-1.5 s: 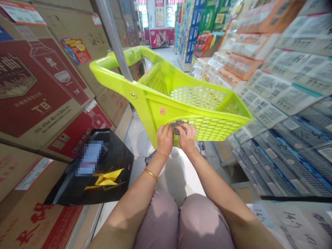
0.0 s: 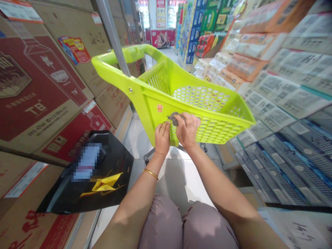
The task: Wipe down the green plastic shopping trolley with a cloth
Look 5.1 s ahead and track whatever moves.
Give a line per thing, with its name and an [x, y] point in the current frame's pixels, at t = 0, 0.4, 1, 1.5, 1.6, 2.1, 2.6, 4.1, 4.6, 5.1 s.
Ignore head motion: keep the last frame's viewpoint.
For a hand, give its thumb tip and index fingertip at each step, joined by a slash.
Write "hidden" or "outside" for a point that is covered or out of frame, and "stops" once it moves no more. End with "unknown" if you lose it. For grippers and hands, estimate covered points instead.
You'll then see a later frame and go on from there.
grey cloth: [175, 119] [175, 130] [175, 117] [175, 131] [175, 132] [176, 128] [176, 132] [174, 137] [181, 118] [177, 134]
right hand: [178, 122]/[174, 117] [175, 135]/[172, 132] [178, 121]/[173, 116] [175, 136]/[171, 134] [175, 137]/[171, 136] [178, 129]/[175, 125] [176, 137]/[171, 135] [175, 141]/[171, 139] [185, 122]/[180, 117] [181, 137]/[176, 134]

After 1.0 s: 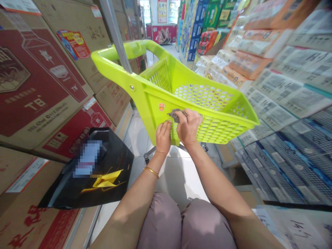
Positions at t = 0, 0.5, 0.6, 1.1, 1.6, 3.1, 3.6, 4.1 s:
grey cloth: [176, 115] [175, 129] [175, 130] [177, 125] [176, 130] [174, 134] [182, 116] [177, 131]
right hand: [179, 119]/[174, 113] [176, 134]/[172, 132] [175, 135]/[172, 134] [179, 126]/[176, 122] [176, 135]/[172, 133] [175, 139]/[171, 137] [186, 120]/[181, 115] [181, 135]/[176, 132]

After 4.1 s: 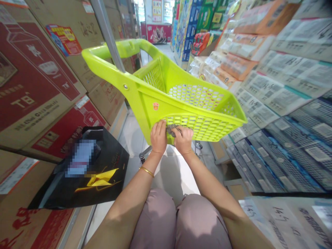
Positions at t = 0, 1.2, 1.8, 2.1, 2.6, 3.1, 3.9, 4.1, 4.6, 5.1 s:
grey cloth: [172, 129] [190, 115] [177, 128] [176, 129] [180, 119] [176, 131] [179, 118] [177, 129] [174, 137] [177, 124]
left hand: [164, 129]/[166, 121] [177, 130]/[178, 122] [170, 127]/[174, 121] stops
right hand: [176, 133]/[171, 130] [192, 121]/[189, 113] [177, 133]/[174, 130] [177, 133]/[174, 131] [182, 121]/[178, 116] [176, 135]/[174, 132] [182, 123]/[178, 118] [178, 132]/[175, 129] [173, 139]/[171, 137] [182, 123]/[178, 119]

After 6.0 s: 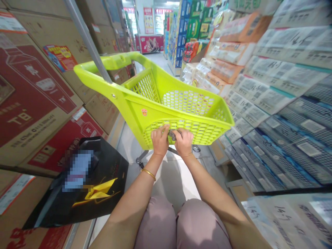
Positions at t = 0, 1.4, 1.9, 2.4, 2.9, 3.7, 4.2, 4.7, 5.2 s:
grey cloth: [173, 134] [172, 127] [171, 132] [180, 129] [190, 126] [183, 127] [179, 136] [181, 135] [180, 127]
left hand: [166, 132]/[169, 126] [166, 131]/[169, 126] [165, 132]/[168, 127] [165, 133]/[169, 125] [187, 130]/[186, 126] [180, 132]/[180, 133] [174, 130]/[178, 125] [175, 130]/[179, 125] [175, 131]/[177, 129]
right hand: [176, 135]/[171, 132] [176, 127]/[171, 123] [173, 135]/[169, 131] [185, 131]/[180, 126] [194, 129]/[192, 122] [187, 130]/[182, 127] [181, 138]/[177, 136] [184, 135]/[179, 131] [184, 131]/[179, 127]

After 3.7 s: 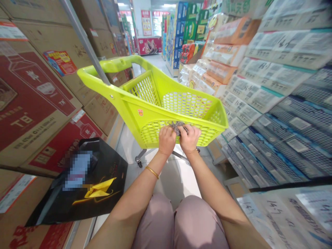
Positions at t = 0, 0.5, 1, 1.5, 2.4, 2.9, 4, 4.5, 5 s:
grey cloth: [178, 127] [175, 136] [177, 134] [175, 127] [178, 131] [176, 136] [177, 133] [176, 140] [181, 118]
left hand: [176, 132]/[176, 133] [170, 130]/[174, 126] [171, 130]/[175, 125] [171, 131]/[173, 129] [171, 131]/[174, 126] stops
right hand: [182, 130]/[177, 127] [177, 137]/[173, 136] [180, 134]/[175, 131] [179, 131]/[175, 127] [182, 131]/[178, 127] [178, 137]/[175, 135] [180, 134]/[175, 131] [178, 141]/[174, 138] [186, 123]/[181, 117]

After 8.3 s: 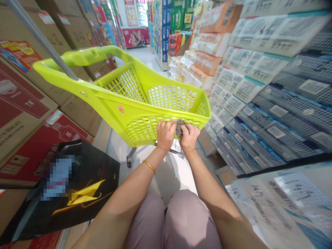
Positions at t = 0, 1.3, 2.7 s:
grey cloth: [179, 128] [176, 137] [170, 120]
green plastic shopping trolley: [137, 102] [135, 104] [130, 101]
left hand: [175, 127]/[177, 122] [171, 126]/[174, 122] [163, 126]/[166, 124]
right hand: [182, 130]/[178, 127] [179, 137]/[174, 134] [175, 122]/[169, 117]

